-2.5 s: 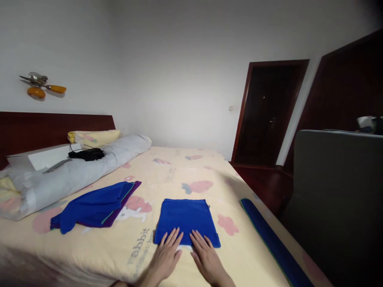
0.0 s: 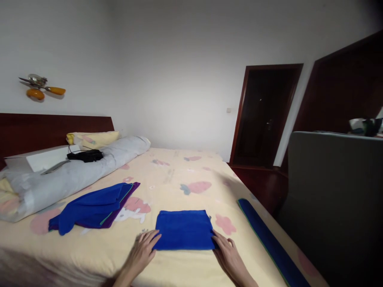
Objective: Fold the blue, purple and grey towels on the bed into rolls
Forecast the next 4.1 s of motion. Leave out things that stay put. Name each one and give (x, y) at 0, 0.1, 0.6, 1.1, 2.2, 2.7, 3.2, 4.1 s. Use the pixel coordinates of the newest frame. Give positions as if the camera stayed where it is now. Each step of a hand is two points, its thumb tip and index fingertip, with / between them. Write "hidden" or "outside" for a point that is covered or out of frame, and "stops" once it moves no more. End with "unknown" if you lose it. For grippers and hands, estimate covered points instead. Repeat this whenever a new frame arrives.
blue towel: (184, 230) (185, 230) (184, 229) (184, 228) (182, 219) (182, 216) (182, 217) (209, 226)
left hand: (150, 247)/(163, 234) (148, 247)/(162, 237) (153, 234)/(157, 219) (165, 238)/(172, 222) (155, 218)/(159, 213) (178, 226)/(182, 211) (161, 225)/(164, 211) (178, 264)/(180, 243)
right hand: (216, 247)/(211, 236) (215, 245)/(211, 239) (215, 228)/(211, 223) (199, 241)/(193, 226) (209, 218)/(206, 212) (188, 225)/(184, 211) (203, 222)/(198, 212) (213, 198)/(207, 198)

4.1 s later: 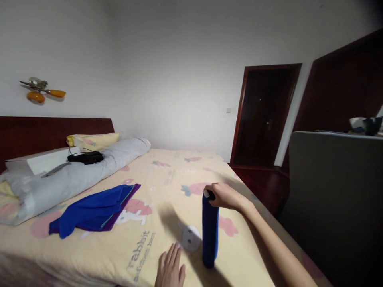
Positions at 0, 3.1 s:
blue towel: (210, 228) (253, 236)
blue towel: (93, 209) (137, 220)
left hand: (180, 267)/(182, 246) (167, 220)/(171, 219)
right hand: (214, 199)/(208, 199) (208, 255)/(201, 251)

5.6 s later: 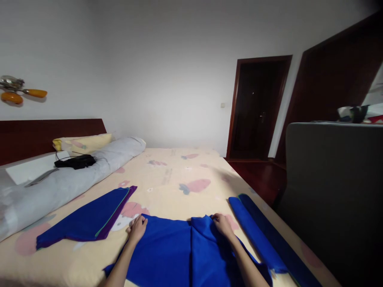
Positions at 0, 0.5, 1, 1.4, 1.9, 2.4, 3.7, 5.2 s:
blue towel: (186, 252) (186, 248) (181, 239) (180, 242) stops
right hand: (215, 221)/(210, 219) (226, 210)/(224, 209) (231, 211)/(228, 204) (233, 230)/(231, 220) (243, 255)/(241, 240) (224, 242)/(223, 230) (184, 225)/(184, 215) (241, 245)/(239, 231)

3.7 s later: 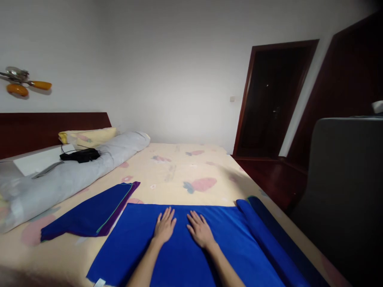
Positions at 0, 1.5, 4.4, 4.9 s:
left hand: (174, 220)/(175, 210) (117, 252)/(116, 236) (188, 209)/(190, 205) (187, 204)/(185, 200)
right hand: (188, 226)/(187, 215) (249, 252)/(247, 236) unknown

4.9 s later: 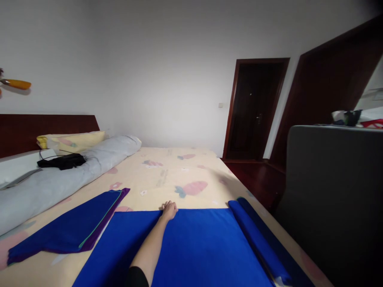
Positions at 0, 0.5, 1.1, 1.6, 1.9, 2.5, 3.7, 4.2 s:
blue towel: (172, 248) (178, 242) (178, 221) (177, 216) (177, 209) (179, 206) (174, 198) (174, 180)
left hand: (179, 209)/(176, 205) (169, 182)/(168, 182) (146, 176)/(148, 175) (143, 174)/(143, 172) (143, 170)/(142, 170) (144, 174)/(144, 171) (142, 164)/(139, 169) (144, 157)/(143, 161)

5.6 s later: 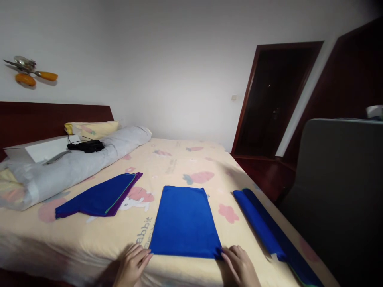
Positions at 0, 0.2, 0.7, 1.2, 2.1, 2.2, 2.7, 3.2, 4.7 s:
left hand: (150, 250)/(155, 250) (174, 236)/(180, 222) (163, 242)/(162, 226) (178, 217)/(180, 206) (177, 205)/(181, 196) (177, 202)/(180, 194) (171, 195)/(169, 188) (183, 229)/(184, 216) (147, 248)/(157, 239)
right hand: (222, 254)/(217, 248) (193, 237)/(188, 225) (204, 246)/(210, 228) (183, 220)/(180, 208) (182, 207)/(179, 198) (182, 203)/(181, 196) (199, 195)/(204, 190) (186, 228)/(182, 215) (222, 254)/(212, 243)

